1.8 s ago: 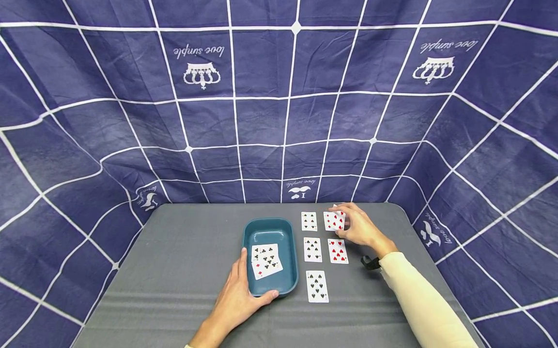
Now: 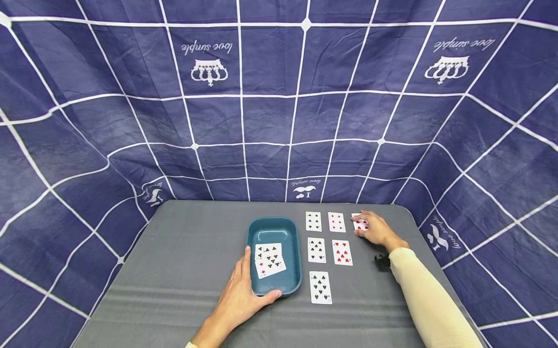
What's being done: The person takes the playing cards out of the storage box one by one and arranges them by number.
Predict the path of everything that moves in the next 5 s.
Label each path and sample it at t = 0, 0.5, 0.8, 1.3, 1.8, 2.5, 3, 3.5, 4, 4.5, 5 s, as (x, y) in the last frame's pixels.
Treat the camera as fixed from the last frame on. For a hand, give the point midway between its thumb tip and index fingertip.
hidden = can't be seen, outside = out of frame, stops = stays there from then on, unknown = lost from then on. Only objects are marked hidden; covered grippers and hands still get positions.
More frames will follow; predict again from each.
right hand: (352, 228) (350, 227) (352, 225) (352, 222) (344, 224) (319, 231) (287, 240) (263, 253) (261, 263) (263, 265) (260, 261)

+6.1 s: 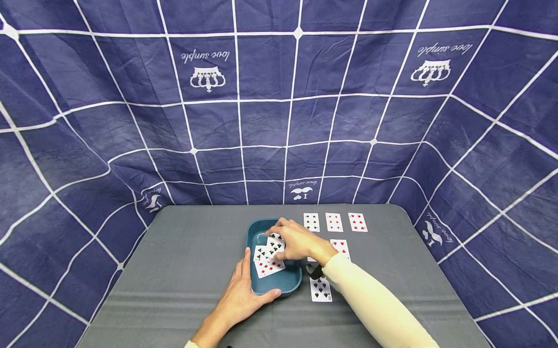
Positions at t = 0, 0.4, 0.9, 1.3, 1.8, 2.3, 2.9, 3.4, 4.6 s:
seven of clubs playing card: (276, 246) (281, 241) (291, 238) (301, 237) (313, 237) (324, 239) (343, 240) (357, 244) (365, 251)
right hand: (265, 250) (271, 246) (282, 242) (291, 242) (304, 241) (317, 241) (337, 244) (353, 249) (363, 260)

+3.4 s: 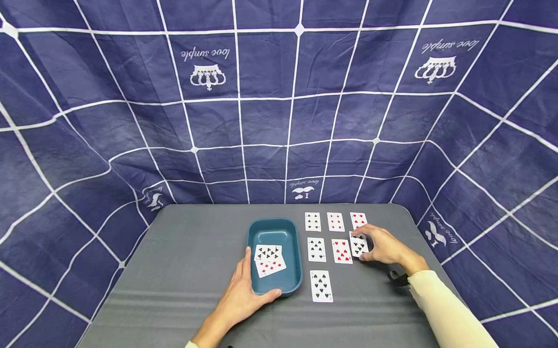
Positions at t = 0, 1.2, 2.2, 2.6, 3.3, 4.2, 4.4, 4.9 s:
right hand: (354, 250) (364, 261) (323, 240) (297, 238) (259, 249) (261, 262) (262, 260) (263, 257)

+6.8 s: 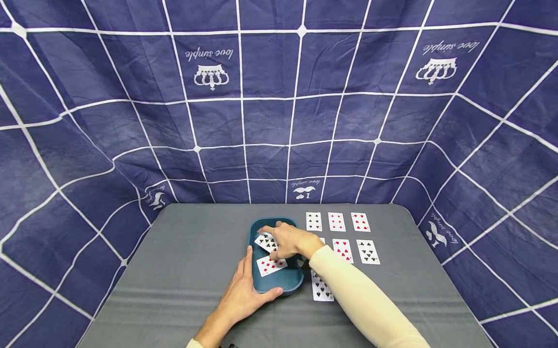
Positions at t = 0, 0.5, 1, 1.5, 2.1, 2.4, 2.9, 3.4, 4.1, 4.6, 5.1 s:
eight of clubs playing card: (268, 244) (275, 239) (288, 238) (311, 241) (335, 256) (346, 266) (351, 279) stops
right hand: (260, 247) (266, 245) (280, 242) (301, 246) (327, 262) (337, 273) (344, 288) (343, 291) (342, 292) (331, 274) (297, 257)

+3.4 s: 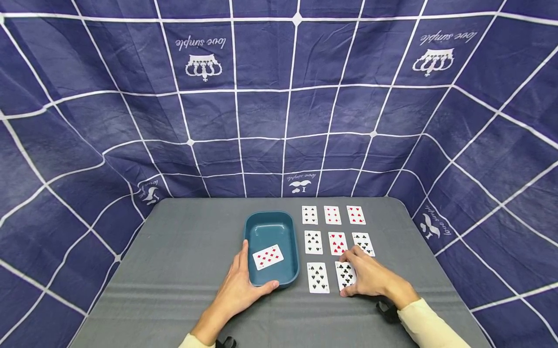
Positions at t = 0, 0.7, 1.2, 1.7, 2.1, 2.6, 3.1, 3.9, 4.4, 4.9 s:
right hand: (338, 284) (337, 285) (326, 267) (292, 251) (276, 246) (260, 247) (253, 254) (256, 264) (258, 265) (261, 268)

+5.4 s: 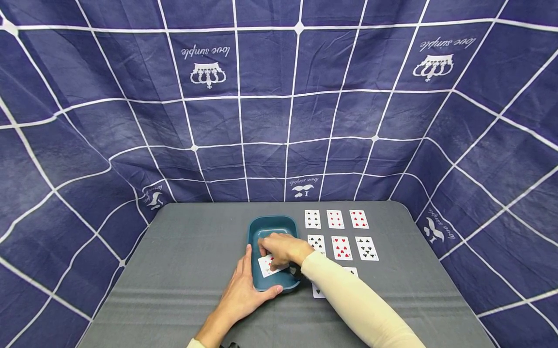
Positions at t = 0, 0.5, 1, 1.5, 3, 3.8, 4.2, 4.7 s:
eight of diamonds playing card: (272, 265) (273, 260) (273, 254) (274, 247) (329, 243) (358, 259) (371, 267) (379, 279)
right hand: (264, 267) (263, 256) (264, 258) (267, 254) (320, 246) (351, 259) (363, 271) (372, 283)

